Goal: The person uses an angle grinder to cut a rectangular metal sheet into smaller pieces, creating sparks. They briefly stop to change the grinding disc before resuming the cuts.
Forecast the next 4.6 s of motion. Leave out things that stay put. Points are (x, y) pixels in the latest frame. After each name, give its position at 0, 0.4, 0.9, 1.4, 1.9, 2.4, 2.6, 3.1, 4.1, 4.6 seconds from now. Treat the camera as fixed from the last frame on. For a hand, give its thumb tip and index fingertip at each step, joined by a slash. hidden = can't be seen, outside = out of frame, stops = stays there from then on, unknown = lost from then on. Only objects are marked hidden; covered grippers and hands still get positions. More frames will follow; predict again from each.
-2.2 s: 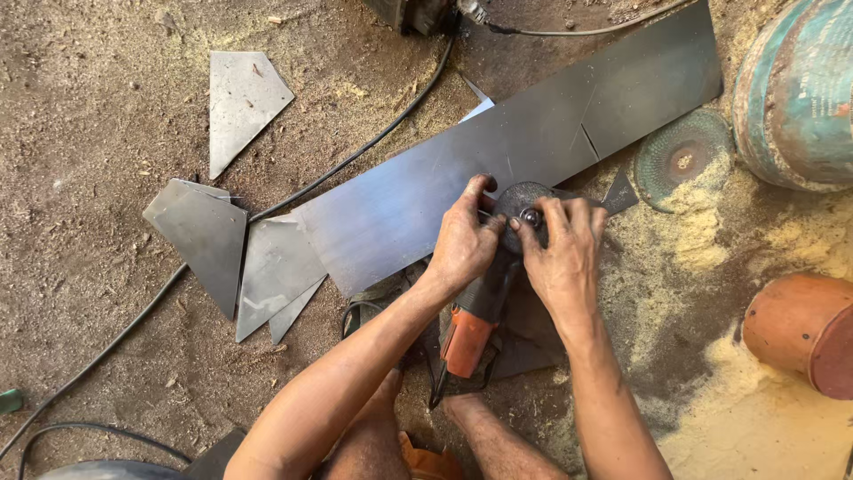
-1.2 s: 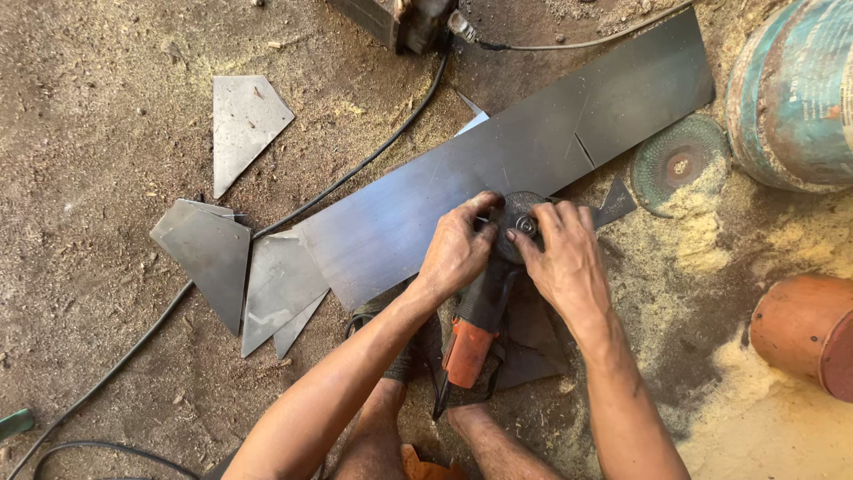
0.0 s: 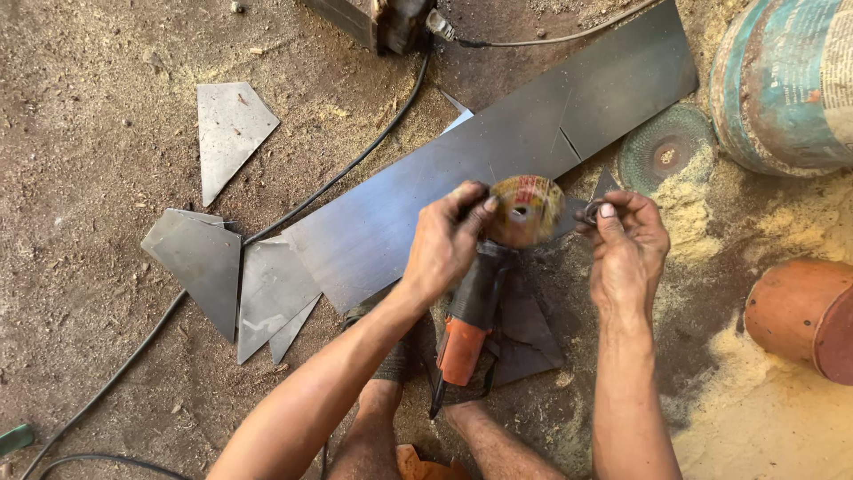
orange and black angle grinder: (475, 301) (476, 302) (479, 303) (483, 302) (481, 301) (479, 302) (478, 303) (497, 286) (476, 312) (601, 240)
thin cutting disc: (522, 212) (515, 222) (513, 222) (517, 222) (520, 222) (519, 222) (518, 222) (518, 213) (550, 244) (713, 187)
metal lock nut: (596, 211) (562, 208) (518, 221) (519, 222) (521, 222) (520, 222) (518, 222) (522, 211) (631, 201) (715, 192)
left hand: (489, 212)/(492, 207) (492, 206)/(484, 212) (491, 215)/(485, 223) (495, 214)/(489, 224) (494, 212)/(488, 222) (493, 213)/(487, 220) (492, 212)/(485, 221) (466, 224)/(464, 213) (470, 230)/(510, 234) (584, 356)/(546, 275)
right hand: (601, 209)/(608, 197) (556, 216)/(563, 204) (516, 232)/(521, 217) (521, 236)/(521, 206) (566, 214)/(542, 219) (560, 230)/(539, 218) (591, 225)/(566, 235) (486, 305)/(492, 274) (562, 303)/(538, 184) (591, 266)/(583, 220)

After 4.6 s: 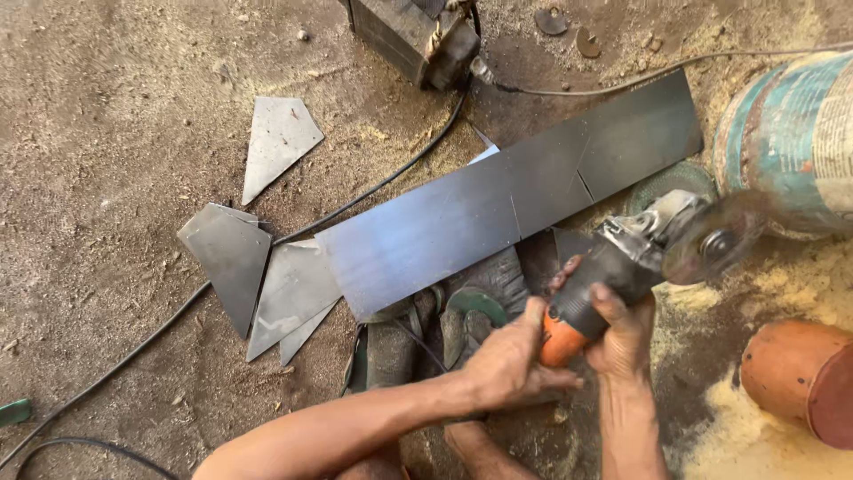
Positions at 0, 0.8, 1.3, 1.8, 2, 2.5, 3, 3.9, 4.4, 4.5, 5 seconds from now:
orange and black angle grinder: (608, 277) (607, 285) (593, 303) (590, 302) (591, 300) (591, 296) (591, 295) (594, 289) stops
thin cutting disc: (716, 239) (661, 200) (551, 252) (546, 253) (546, 253) (547, 249) (546, 247) (549, 242) stops
metal lock nut: (717, 244) (657, 200) (547, 252) (544, 254) (542, 254) (543, 250) (544, 249) (547, 244) stops
left hand: (584, 387)/(552, 307) (539, 375)/(561, 325) (443, 207)/(420, 203) (445, 208)/(416, 195) (446, 209)/(416, 193) (446, 208)/(420, 199) (449, 207)/(420, 195) (451, 206)/(425, 190) stops
right hand: (597, 301)/(591, 258) (597, 281)/(594, 261) (566, 320)/(579, 289) (564, 318)/(579, 285) (564, 318)/(581, 285) (566, 313)/(582, 289) (564, 311)/(579, 286) (569, 306)/(583, 280) stops

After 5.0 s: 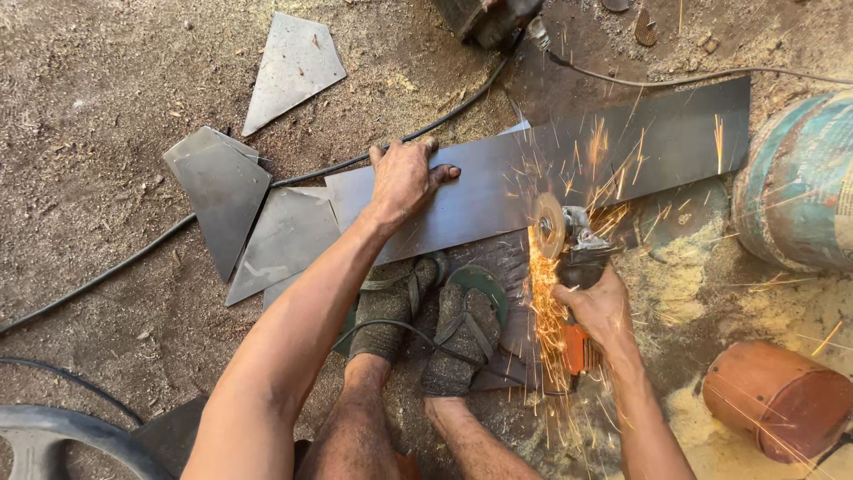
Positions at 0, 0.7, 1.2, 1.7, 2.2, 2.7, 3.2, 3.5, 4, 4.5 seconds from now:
orange and black angle grinder: (581, 277) (584, 270) (587, 267) (584, 265) (588, 262) (589, 256) (589, 250) stops
thin cutting disc: (548, 225) (552, 217) (554, 215) (552, 214) (554, 210) (553, 203) stops
metal lock nut: (545, 225) (548, 218) (550, 215) (548, 215) (548, 212) (549, 205) stops
right hand: (556, 293)/(572, 272) (559, 284)/(575, 265) (560, 282)/(575, 262) (558, 282)/(574, 262) (561, 275)/(579, 259) (563, 272)/(581, 254) (562, 263)/(578, 244) (561, 269)/(572, 249) (559, 268)/(573, 251) (555, 265)/(568, 245)

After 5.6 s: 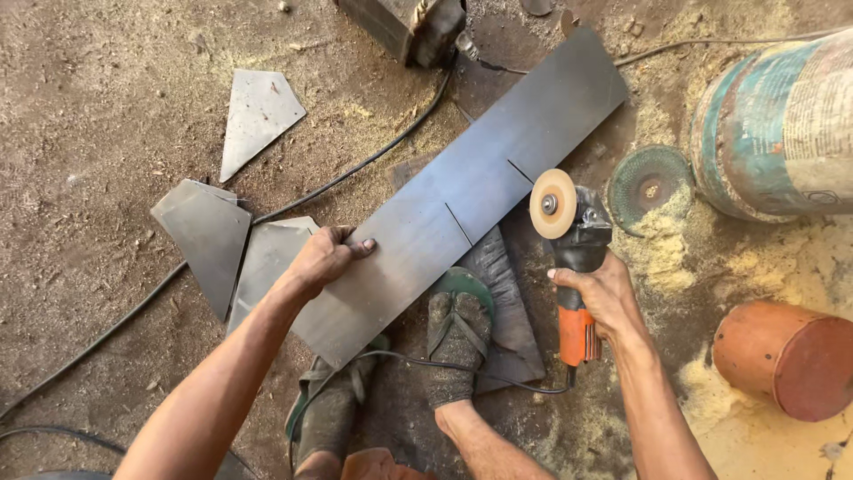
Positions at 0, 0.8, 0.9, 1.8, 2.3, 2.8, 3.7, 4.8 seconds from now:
orange and black angle grinder: (580, 267) (579, 267) (578, 266) (572, 252) (572, 249) (568, 243) (568, 222) (567, 202)
thin cutting disc: (552, 204) (542, 208) (540, 208) (530, 198) (530, 196) (526, 189) (525, 170) (524, 151)
metal lock nut: (549, 204) (539, 209) (537, 209) (527, 200) (527, 197) (523, 190) (521, 170) (521, 151)
long rectangular metal sheet: (462, 195) (473, 196) (472, 198) (479, 199) stops
left hand: (375, 243)/(367, 253) (392, 283)/(385, 287) (392, 288)/(388, 297) (400, 289)/(395, 290) (401, 287)/(396, 288) stops
right hand: (555, 278)/(567, 255) (554, 276)/(563, 253) (552, 281)/(562, 259) (547, 267)/(558, 241) (544, 263)/(561, 240) (542, 257)/(553, 239) (547, 238)/(556, 221) (543, 219)/(553, 204)

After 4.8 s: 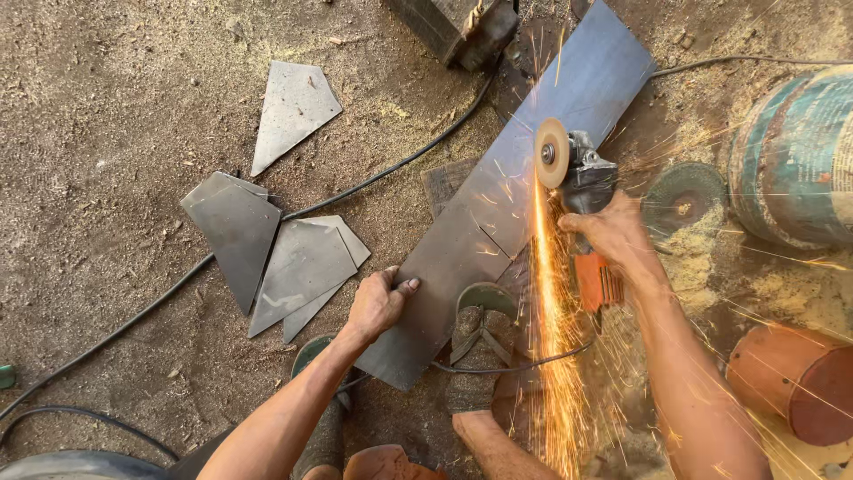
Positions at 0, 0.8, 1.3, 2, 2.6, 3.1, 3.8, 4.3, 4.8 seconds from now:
orange and black angle grinder: (590, 209) (589, 193) (590, 186) (590, 193) (592, 244) (593, 242) (594, 242) (594, 241) (595, 233)
thin cutting disc: (550, 153) (551, 138) (551, 131) (550, 138) (551, 192) (553, 191) (555, 189) (554, 189) (554, 181)
metal lock nut: (548, 153) (547, 138) (547, 131) (546, 139) (549, 193) (549, 191) (552, 190) (551, 189) (550, 182)
right hand: (564, 224)/(576, 210) (566, 211)/(575, 203) (562, 204)/(572, 188) (568, 210)/(577, 201) (565, 261)/(578, 240) (565, 260)/(579, 247) (569, 258)/(579, 246) (569, 259)/(578, 246) (569, 250)/(577, 234)

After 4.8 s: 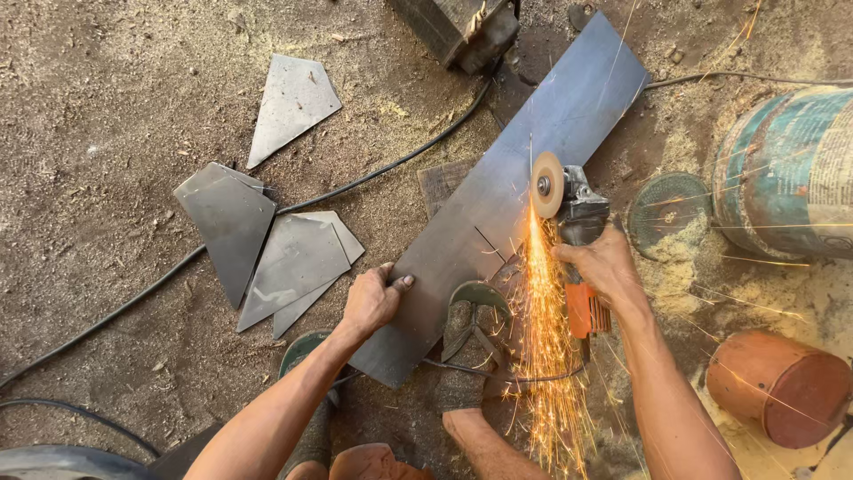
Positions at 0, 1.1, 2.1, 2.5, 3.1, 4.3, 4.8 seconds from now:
orange and black angle grinder: (584, 237) (588, 244) (585, 241) (586, 239) (585, 236) (586, 223) (585, 219)
thin cutting disc: (546, 185) (550, 193) (550, 189) (550, 188) (548, 185) (549, 172) (549, 168)

